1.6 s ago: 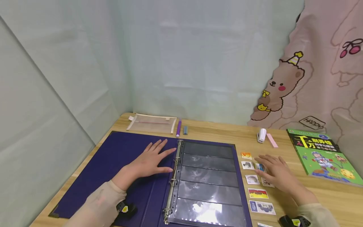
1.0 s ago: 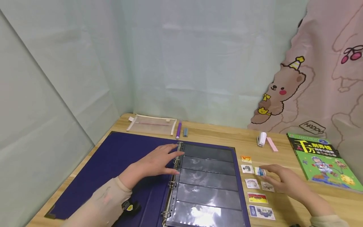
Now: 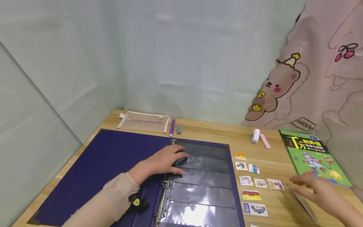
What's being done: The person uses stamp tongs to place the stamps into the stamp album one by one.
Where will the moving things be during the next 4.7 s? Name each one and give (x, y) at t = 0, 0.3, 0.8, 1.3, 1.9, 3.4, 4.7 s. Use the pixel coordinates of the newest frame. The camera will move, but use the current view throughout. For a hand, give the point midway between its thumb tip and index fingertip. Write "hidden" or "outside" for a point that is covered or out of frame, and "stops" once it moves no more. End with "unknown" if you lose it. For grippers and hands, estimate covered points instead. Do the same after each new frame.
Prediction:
metal stamp tongs: (303, 205) (303, 205) (300, 199) (299, 199) (302, 194) (286, 172) (263, 152)
right hand: (284, 186) (292, 192) (293, 205) (297, 208) (301, 202) (284, 175) (262, 152)

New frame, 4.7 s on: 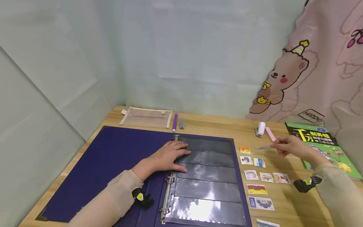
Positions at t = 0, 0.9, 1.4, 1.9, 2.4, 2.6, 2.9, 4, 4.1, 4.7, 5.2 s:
metal stamp tongs: (269, 147) (266, 146) (263, 146) (263, 147) (260, 148) (260, 148) (260, 149) (261, 149) (261, 149) (267, 147) (266, 147)
right hand: (267, 147) (263, 146) (260, 147) (259, 147) (257, 148) (257, 148) (256, 148) (257, 149) (258, 149) (264, 147) (263, 147)

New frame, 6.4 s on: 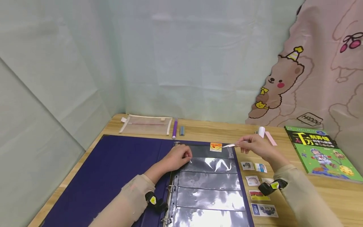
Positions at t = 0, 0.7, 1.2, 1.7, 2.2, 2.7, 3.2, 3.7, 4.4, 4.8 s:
metal stamp tongs: (234, 145) (220, 144) (212, 148) (211, 153) (213, 155) (213, 154) (218, 149) (235, 145) (266, 152) (276, 159)
orange and yellow stamp: (216, 147) (203, 150) (196, 154) (196, 161) (196, 163) stops
right hand: (231, 145) (217, 145) (208, 148) (208, 153) (209, 154) (209, 154) (216, 149) (234, 146) (264, 154) (274, 161)

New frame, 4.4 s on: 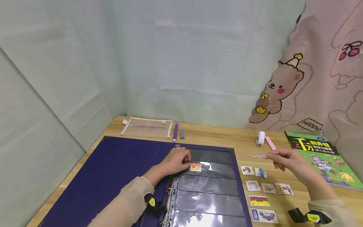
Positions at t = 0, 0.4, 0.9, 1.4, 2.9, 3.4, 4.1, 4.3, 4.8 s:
metal stamp tongs: (265, 156) (276, 164) (274, 167) (270, 164) (264, 164) stops
right hand: (264, 158) (274, 165) (272, 167) (267, 164) (261, 164) (260, 165) (258, 164) stops

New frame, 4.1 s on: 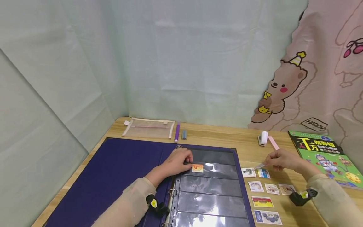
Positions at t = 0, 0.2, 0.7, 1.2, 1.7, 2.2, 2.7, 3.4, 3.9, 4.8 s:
metal stamp tongs: (264, 165) (264, 164) (265, 163) (267, 161) (262, 155) (245, 152) (234, 151) (229, 153) (228, 155) (227, 161)
white stamp with dark gray picture: (248, 172) (249, 172) (249, 173) (250, 169) (244, 163) (226, 159) (216, 156) (212, 159) (211, 162) (211, 168)
right hand: (261, 165) (261, 164) (262, 162) (264, 159) (259, 154) (242, 152) (231, 151) (225, 153) (224, 156) (224, 161)

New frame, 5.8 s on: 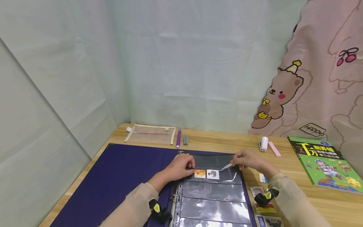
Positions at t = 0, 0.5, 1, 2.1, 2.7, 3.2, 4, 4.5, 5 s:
metal stamp tongs: (230, 165) (234, 161) (245, 158) (276, 165) (288, 172) (291, 175) (287, 177) (286, 177) (284, 177)
right hand: (227, 165) (231, 162) (243, 160) (275, 166) (286, 171) (288, 174) (285, 176) (282, 176) (280, 176)

